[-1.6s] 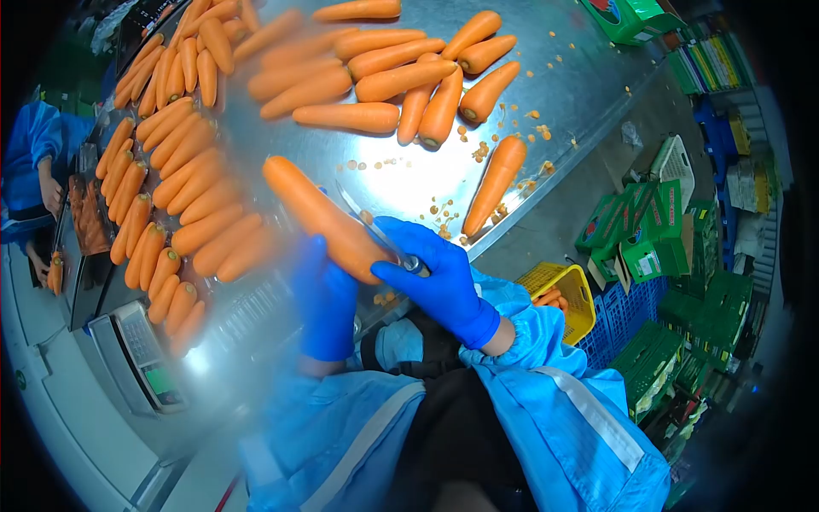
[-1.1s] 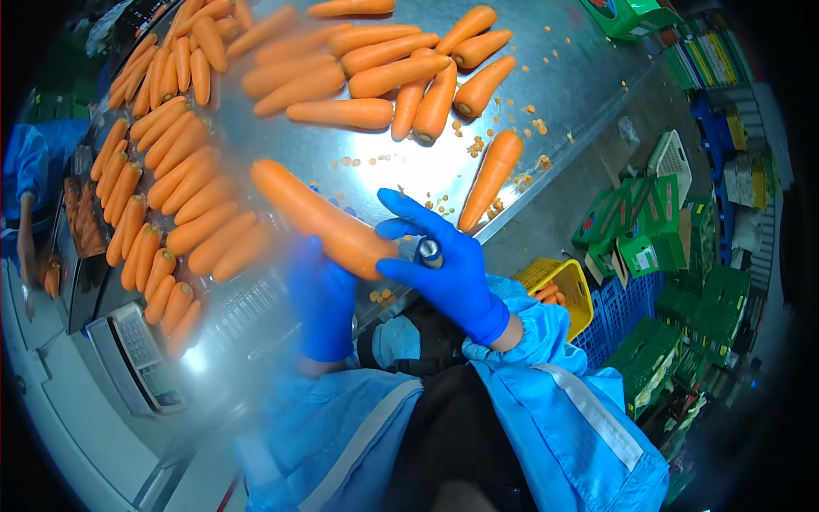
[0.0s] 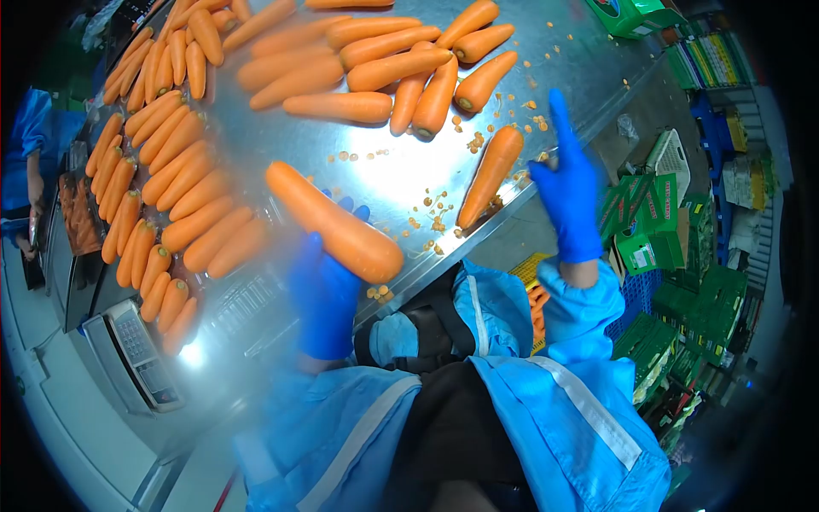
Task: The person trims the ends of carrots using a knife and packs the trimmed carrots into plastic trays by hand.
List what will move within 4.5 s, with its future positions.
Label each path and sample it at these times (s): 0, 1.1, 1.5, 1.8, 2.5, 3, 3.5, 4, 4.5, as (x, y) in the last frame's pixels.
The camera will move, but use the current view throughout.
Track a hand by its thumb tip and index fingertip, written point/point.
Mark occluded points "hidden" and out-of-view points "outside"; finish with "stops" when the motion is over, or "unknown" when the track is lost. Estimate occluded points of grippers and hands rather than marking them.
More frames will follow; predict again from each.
curved knife: (489, 149) (403, 154) (411, 164) (353, 97) (374, 230) (403, 264) (424, 252) (407, 256) (414, 240)
thick carrot: (335, 224) (330, 213) (315, 214) (313, 210) (315, 200) (348, 225) (379, 236) (391, 246) (392, 256)
slender carrot: (339, 106) (339, 106) (339, 106) (333, 104) (322, 218) (348, 265) (363, 277) (373, 294) (361, 291)
left hand: (307, 232)/(320, 200) (312, 221)/(331, 204) (289, 222)/(306, 203) (293, 225)/(299, 204) (299, 202)/(296, 186) (380, 270)/(335, 212) (395, 276)/(353, 223) (395, 302)/(367, 233) (386, 305)/(368, 245)
right hand: (519, 158)/(541, 112) (387, 215)/(385, 191) (425, 194)/(421, 164) (383, 124)/(377, 82) (356, 267)/(367, 215) (436, 275)/(442, 253) (448, 259)/(453, 243) (433, 265)/(439, 247) (410, 267)/(387, 222)

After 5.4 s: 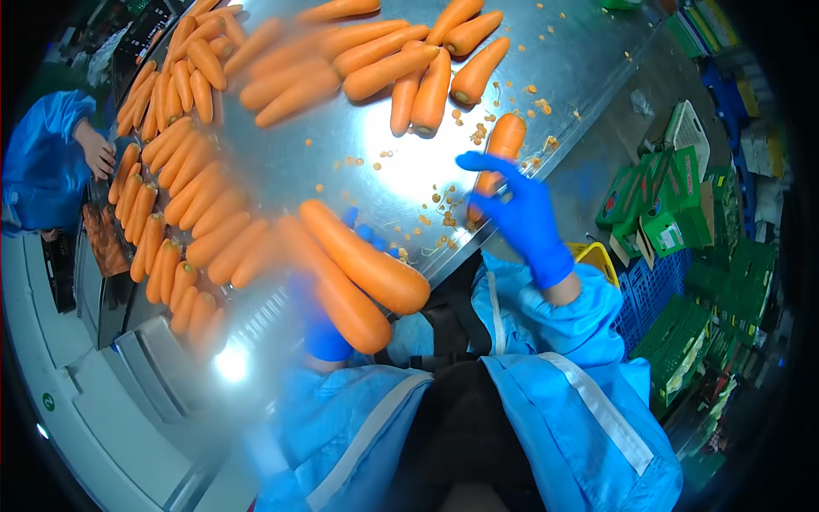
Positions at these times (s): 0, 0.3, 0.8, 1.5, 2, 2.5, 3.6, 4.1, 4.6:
curved knife: (389, 252) (386, 256) (276, 281) (289, 269) (345, 270) (342, 260) (380, 259) (460, 186) (501, 92)
thick carrot: (366, 257) (318, 271) (253, 299) (253, 308) (221, 330) (220, 352) stops
slender carrot: (333, 287) (300, 307) (252, 335) (261, 330) (232, 354) (230, 369) stops
clear plastic tray: (260, 320) (260, 320) (260, 320) (241, 330) (220, 345) (218, 363) hidden hidden hidden
clear plastic tray: hidden hidden (313, 343) (313, 343) (313, 343) (316, 340) (273, 309) hidden hidden
left hand: (300, 267)/(348, 215) (272, 281)/(294, 239) (274, 337)/(253, 315) (281, 335)/(241, 303) (249, 359)/(210, 345) (303, 341)/(287, 322) (262, 312)/(258, 299) (293, 214)/(279, 190) (407, 75)/(394, 45)
right hand: (470, 200)/(473, 160) (375, 288)/(371, 279) (294, 307)/(272, 263) (302, 295)/(292, 282) (346, 293)/(340, 281) (353, 289)/(347, 275) (388, 286)/(380, 274) (444, 211)/(439, 193) (475, 87)/(507, 67)

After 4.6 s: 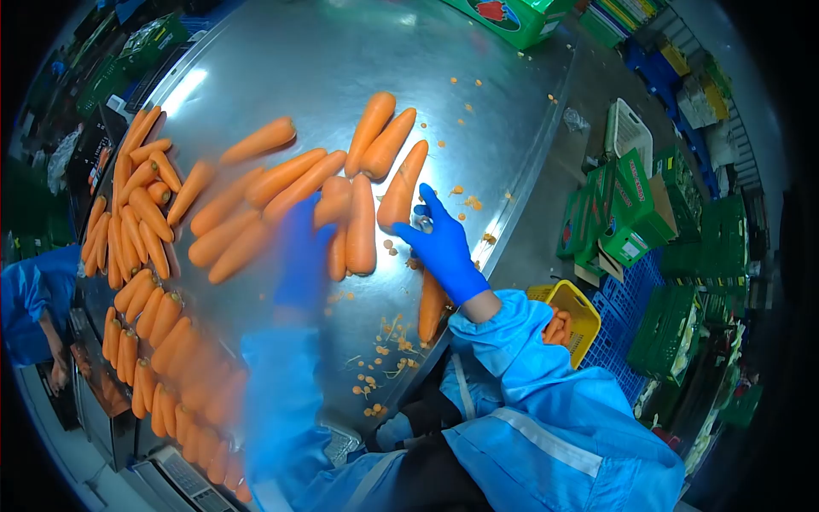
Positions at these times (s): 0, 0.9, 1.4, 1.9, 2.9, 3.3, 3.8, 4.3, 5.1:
curved knife: (424, 223) (415, 357) (401, 409) (412, 407) (384, 415) (415, 373) (371, 307) (386, 423) (316, 458)
long carrot: (322, 212) (357, 367) (356, 415) (362, 424) (351, 413) (329, 409) (325, 398) (326, 396) (346, 452)
tapered carrot: (402, 188) (368, 347) (332, 394) (339, 402) (367, 433) (337, 425) (341, 428) (305, 413) (307, 441)
left hand: (331, 229)/(311, 198) (321, 340)/(331, 321) (378, 423)/(328, 385) (382, 432)/(337, 398) (386, 441)/(347, 409) (340, 436)/(321, 392) (287, 414)/(314, 375) (301, 396)/(307, 380) (314, 433)/(312, 419)
right hand: (396, 229)/(426, 189) (408, 405)/(388, 351) (425, 418)/(421, 400) (437, 406)/(438, 396) (424, 406)/(424, 396) (402, 386)/(395, 370) (383, 350)/(382, 321) (363, 445)/(342, 403) (334, 476)/(306, 443)

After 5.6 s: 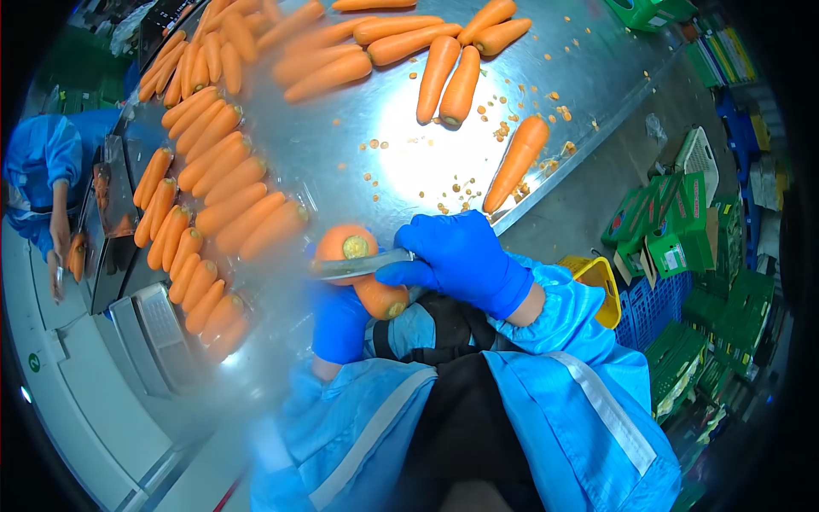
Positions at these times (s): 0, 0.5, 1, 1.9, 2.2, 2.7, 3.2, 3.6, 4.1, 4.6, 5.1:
curved knife: (365, 265) (406, 190) (370, 183) (342, 223) (376, 213) (431, 206) (435, 206) (427, 208) (428, 207) (434, 205) (435, 208)
long carrot: (379, 293) (375, 289) (250, 307) (282, 273) (286, 260) (279, 252) (270, 262) (276, 258) (280, 264) (269, 272) (122, 243)
tapered carrot: (346, 252) (334, 260) (326, 247) (303, 276) (306, 269) (296, 263) (291, 273) (295, 270) (300, 272) (298, 278) (133, 248)
left hand: (317, 249)/(346, 230) (342, 252)/(355, 227) (225, 293)/(237, 271) (301, 291)/(270, 258) (307, 282)/(273, 252) (302, 281)/(267, 248) (231, 297)/(223, 288) (287, 298)/(265, 258) (300, 299)/(268, 251) (284, 295)/(261, 250) (146, 277)/(109, 260)
right hand: (384, 280)/(407, 252) (416, 235)/(415, 197) (347, 260)/(344, 209) (346, 260)/(340, 248) (375, 252)/(371, 241) (424, 242)/(417, 231) (427, 245)/(419, 235) (424, 244)/(416, 234) stops

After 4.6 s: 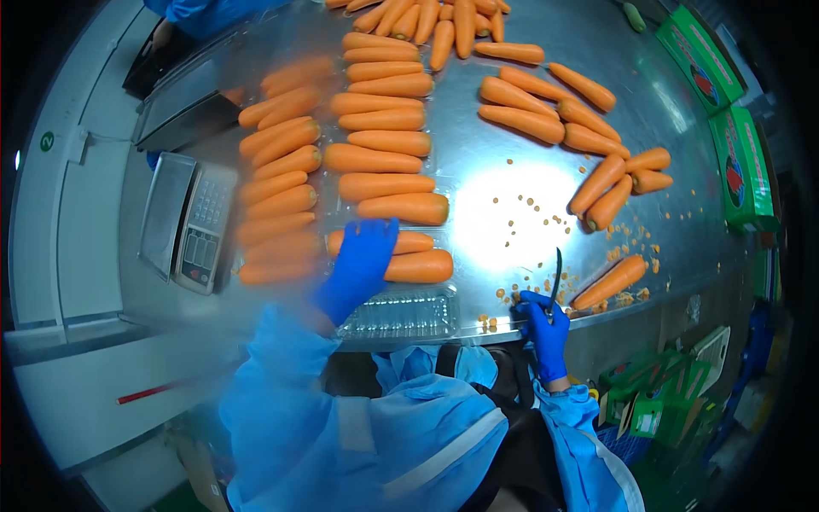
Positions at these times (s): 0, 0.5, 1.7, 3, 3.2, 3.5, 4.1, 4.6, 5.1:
curved knife: (555, 282) (556, 284) (530, 300) hidden hidden hidden hidden hidden (662, 271)
long carrot: (381, 243) (252, 108) hidden hidden hidden hidden hidden hidden hidden
tapered carrot: (404, 266) (263, 121) hidden hidden hidden hidden hidden hidden hidden
left hand: (378, 271)/(392, 221) (252, 158)/(227, 111) (403, 271)/(413, 242) (526, 287)/(538, 267) (526, 285)/(537, 266) (527, 281)/(536, 262) (362, 226)/(361, 210) (470, 235)/(477, 219) (584, 291)/(582, 283)
right hand: (529, 305)/(527, 297) (531, 302)/(525, 297) (525, 306)/(524, 296) (512, 265)/(509, 263) (507, 260)/(505, 258) (512, 269)/(510, 266) (527, 317)/(525, 309) (633, 287)/(647, 282) (643, 278)/(646, 276)

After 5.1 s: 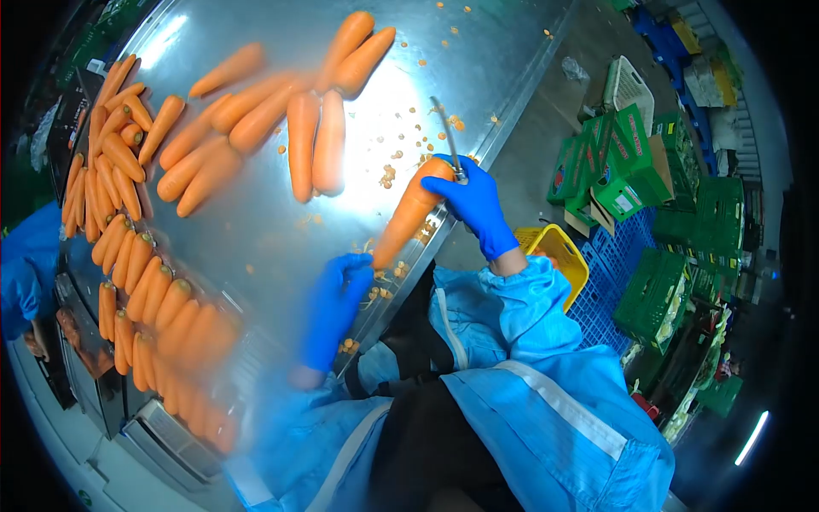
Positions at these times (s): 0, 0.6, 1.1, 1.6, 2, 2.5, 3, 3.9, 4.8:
curved knife: (449, 141) (365, 234) (354, 259) (353, 257) (353, 263) (346, 272) (317, 335) (328, 353) (279, 301)
large carrot: (412, 212) (269, 326) (184, 487) (194, 479) (191, 481) (175, 469) (296, 402) (303, 356) (313, 378)
left hand: (366, 274)/(363, 261) (265, 357)/(278, 339) (184, 484)/(194, 481) (188, 481)/(203, 486) (182, 488)/(198, 490) (182, 476)/(186, 473) (270, 431)/(255, 384) (327, 362)/(311, 337) (311, 380)/(315, 319)
right hand: (425, 182)/(439, 161) (361, 275)/(358, 250) (357, 294)/(349, 283) (357, 294)/(351, 283) (352, 295)/(348, 285) (347, 308)/(341, 298) (330, 365)/(324, 368) (364, 354)/(361, 335) (303, 355)/(300, 317)

